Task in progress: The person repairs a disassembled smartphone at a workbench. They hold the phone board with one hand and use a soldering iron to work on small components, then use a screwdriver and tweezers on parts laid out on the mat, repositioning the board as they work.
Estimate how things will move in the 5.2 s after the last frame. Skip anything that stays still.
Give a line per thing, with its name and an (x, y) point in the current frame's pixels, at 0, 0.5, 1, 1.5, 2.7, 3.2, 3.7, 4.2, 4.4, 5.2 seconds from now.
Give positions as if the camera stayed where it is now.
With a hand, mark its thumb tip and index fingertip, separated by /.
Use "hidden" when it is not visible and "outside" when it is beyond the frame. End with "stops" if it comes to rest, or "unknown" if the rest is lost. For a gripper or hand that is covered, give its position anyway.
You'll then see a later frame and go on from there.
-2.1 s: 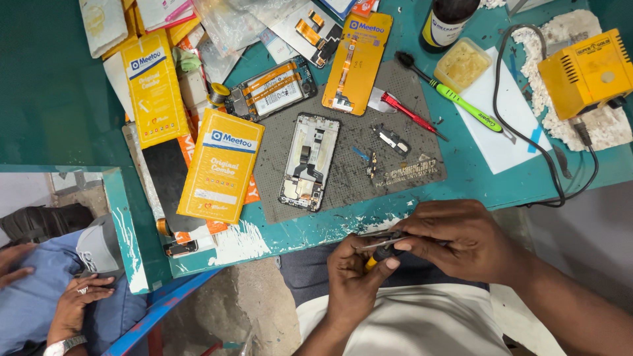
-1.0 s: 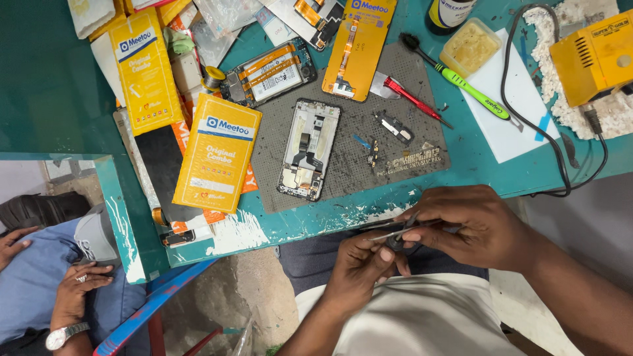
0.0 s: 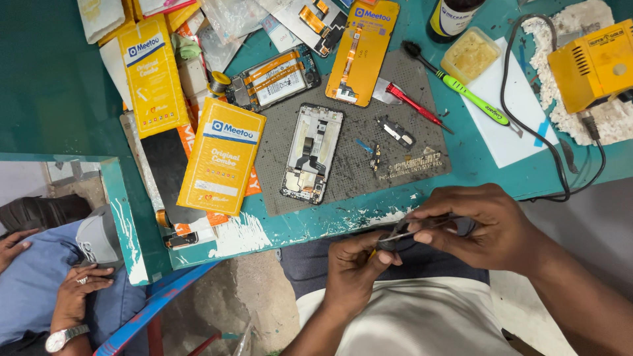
yellow-handled soldering iron: (384, 245) (381, 246) (375, 234) (372, 228) (539, 172) (551, 196) (535, 177) (540, 181) (574, 175) (451, 205)
metal tweezers: (415, 227) (408, 225) (410, 217) (485, 117) (487, 123) stops
left hand: (391, 254)/(396, 240) (392, 252)/(392, 237) (376, 240)/(388, 233) (371, 215)/(378, 217) (383, 194)/(373, 176) (374, 172)/(373, 137) (378, 174)/(374, 142) (387, 183)/(373, 149) (387, 184)/(373, 146) (379, 178)/(364, 142)
right hand: (422, 237)/(416, 215) (415, 234)/(414, 216) (420, 227)/(413, 211) (486, 125)/(487, 105) (533, 173)/(542, 164) (532, 183)/(537, 179) (510, 173)/(518, 167) (517, 170)/(524, 165) (556, 154)/(549, 152) (429, 192)/(442, 186)

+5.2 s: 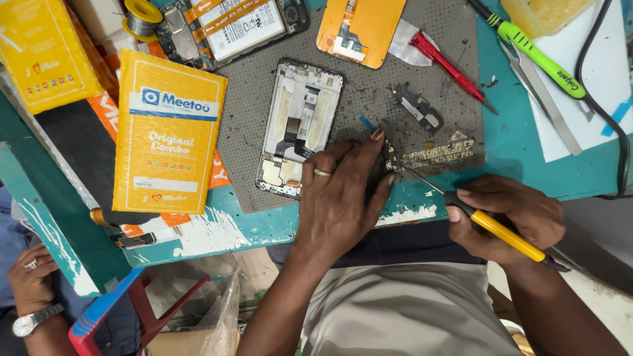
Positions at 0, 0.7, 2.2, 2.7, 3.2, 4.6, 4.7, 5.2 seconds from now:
yellow-handled soldering iron: (480, 218) (473, 212) (481, 215) (474, 222) (475, 219) (493, 220) (514, 215) (525, 195)
small black circuit board: (389, 155) (390, 157) (390, 161) (392, 164) (392, 164) (391, 165) (393, 167) (404, 235)
left hand: (389, 177)/(376, 136) (388, 177)/(373, 135) (390, 178)/(372, 136) (377, 175)/(387, 142) (382, 169)/(388, 144) (381, 168)/(383, 142) (379, 170)/(383, 147) (382, 282)/(378, 292)
right hand: (451, 197)/(469, 190) (446, 196)/(462, 185) (450, 198)/(469, 188) (453, 203)/(462, 195) (454, 200)/(463, 193) (476, 205)/(482, 194) (504, 203)/(507, 189) (519, 186)/(519, 175)

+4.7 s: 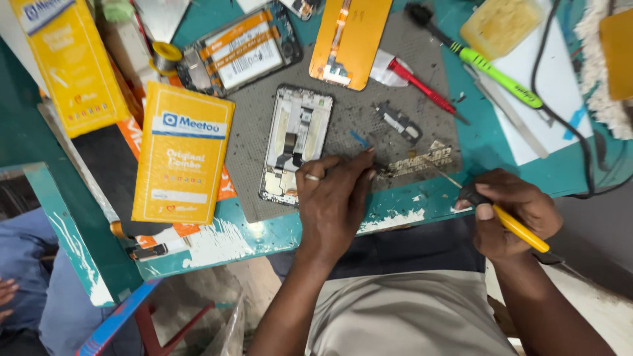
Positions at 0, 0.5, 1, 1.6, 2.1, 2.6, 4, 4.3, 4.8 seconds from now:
yellow-handled soldering iron: (494, 211) (505, 193) (504, 191) (508, 198) (512, 195) (526, 187) (535, 185) (539, 192) (392, 253)
small black circuit board: (382, 171) (388, 229) (382, 229) (384, 177) (379, 174) (375, 181) stops
yellow solder wire spool: (165, 57) (165, 57) (165, 57) (165, 57) (165, 57) (165, 57) (188, 76) (335, 184) (330, 186)
left hand: (369, 175)/(370, 153) (371, 266)/(367, 274) (374, 251)/(351, 271) (374, 194)/(378, 174) (352, 196)/(373, 172) (398, 236)/(389, 234) (212, 107)/(182, 105) (351, 195)/(334, 184) (395, 250)/(404, 249)
right hand: (483, 200)/(487, 187) (498, 185)/(498, 176) (497, 184)/(497, 171) (498, 189)/(499, 177) (504, 187)/(506, 175) (522, 183)/(516, 175) (554, 192)/(526, 164) (566, 206)/(532, 168) (385, 278)/(414, 250)

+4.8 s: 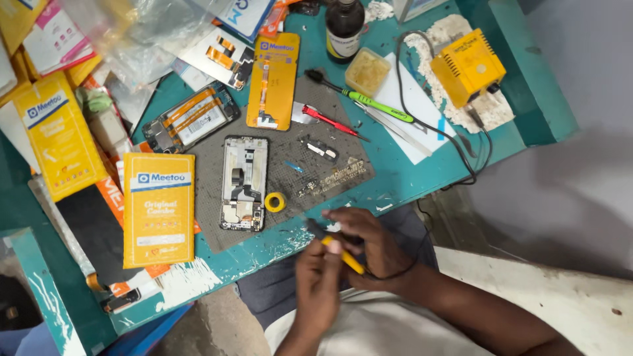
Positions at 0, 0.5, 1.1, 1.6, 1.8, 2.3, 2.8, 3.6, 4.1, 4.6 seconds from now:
yellow-handled soldering iron: (333, 246) (296, 251) (299, 255) (301, 257) (302, 257) (302, 254) (308, 249) (311, 245) (314, 244) (303, 221)
scalpel blade: (420, 129) (419, 128) (418, 127) (416, 131) (412, 139) (418, 120) hidden hidden hidden (328, 193)
left hand: (336, 244)/(346, 245) (305, 253)/(318, 257) (307, 259)/(320, 260) (310, 261)/(322, 263) (311, 259)/(323, 260) (312, 256)/(324, 257) (315, 255)/(325, 256) (322, 251)/(331, 254) (324, 248)/(331, 248) (313, 227)/(316, 211)
right hand: (332, 270)/(344, 234) (426, 143)/(429, 139) (426, 135)/(433, 126) (420, 140)/(427, 131) (425, 135)/(436, 127) (422, 133)/(433, 126) (419, 91)/(419, 84) (369, 65)/(371, 59) (408, 78)/(408, 84) (343, 202)/(344, 198)

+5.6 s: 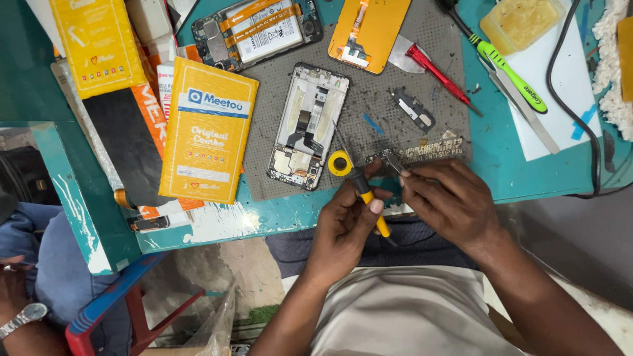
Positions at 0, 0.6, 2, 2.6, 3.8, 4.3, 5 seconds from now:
yellow-handled soldering iron: (367, 196) (365, 195) (362, 193) (359, 190) (475, 225) (519, 191) (405, 140)
scalpel blade: (393, 162) (395, 162) (387, 165) (393, 163) (492, 113) stops
left hand: (378, 204)/(386, 195) (378, 203)/(385, 196) (375, 201)/(381, 182) (373, 198)/(374, 167) (488, 237)/(502, 236) (434, 249)/(420, 208) (351, 189)/(323, 148)
right hand: (403, 188)/(407, 179) (403, 189)/(409, 181) (405, 187)/(401, 173) (405, 186)/(403, 181) (413, 273)/(427, 267) (555, 220)/(524, 184) (367, 171)/(386, 157)

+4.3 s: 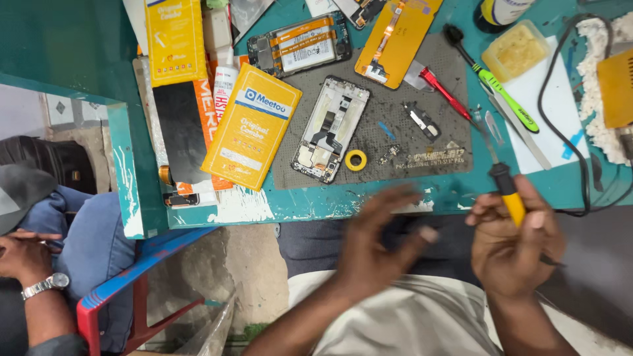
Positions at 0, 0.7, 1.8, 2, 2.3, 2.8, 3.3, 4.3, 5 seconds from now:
yellow-handled soldering iron: (510, 195) (412, 143) (473, 171) (513, 190) (524, 198) (523, 205) (465, 210) (452, 248) (442, 242)
yellow solder wire spool: (355, 160) (355, 160) (358, 192) (363, 190) (361, 192) (369, 176) (371, 157) (373, 207) (374, 210)
left hand: (430, 235)/(420, 196) (361, 184)/(340, 142) (368, 202)/(339, 178) (363, 199)/(355, 186) (365, 200)/(358, 186) (369, 185)/(363, 167) (369, 167)/(364, 148) (373, 216)/(371, 202) (376, 220)/(372, 204)
right hand: (542, 220)/(516, 190) (377, 169)/(394, 156) (472, 196)/(465, 185) (546, 199)/(513, 175) (548, 209)/(524, 185) (536, 205)/(511, 192) (444, 198)/(456, 190) (434, 233)/(446, 230) (423, 228)/(435, 224)

